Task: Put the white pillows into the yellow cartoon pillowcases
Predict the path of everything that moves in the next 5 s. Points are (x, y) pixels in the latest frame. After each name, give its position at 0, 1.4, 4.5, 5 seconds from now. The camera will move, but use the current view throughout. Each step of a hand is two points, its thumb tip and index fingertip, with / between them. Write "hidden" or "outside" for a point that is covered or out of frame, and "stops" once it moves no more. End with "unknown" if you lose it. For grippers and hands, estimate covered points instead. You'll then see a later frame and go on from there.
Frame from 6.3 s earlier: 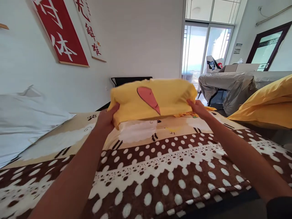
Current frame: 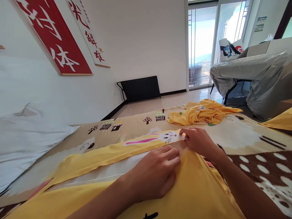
yellow cartoon pillowcase: (169, 198) (162, 197) (169, 169) (169, 172)
white pillow: (119, 168) (114, 173) (120, 166) (117, 168)
left hand: (175, 173)/(178, 175) (196, 173)/(182, 161) (184, 139)/(187, 138) unknown
right hand: (188, 138)/(181, 137) (194, 135)/(184, 129) (187, 132)/(181, 127) (187, 134)/(181, 129)

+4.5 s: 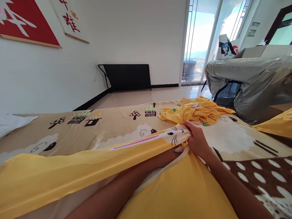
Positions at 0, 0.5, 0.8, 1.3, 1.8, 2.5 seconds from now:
yellow cartoon pillowcase: (162, 192) (162, 194) (163, 194) (161, 198) (162, 199) (165, 198)
white pillow: (82, 196) (76, 201) (73, 204) (74, 205) (71, 211) (76, 204)
right hand: (187, 137)/(180, 131) (187, 140)/(179, 133) (191, 140)/(182, 136) (187, 138)/(180, 132) stops

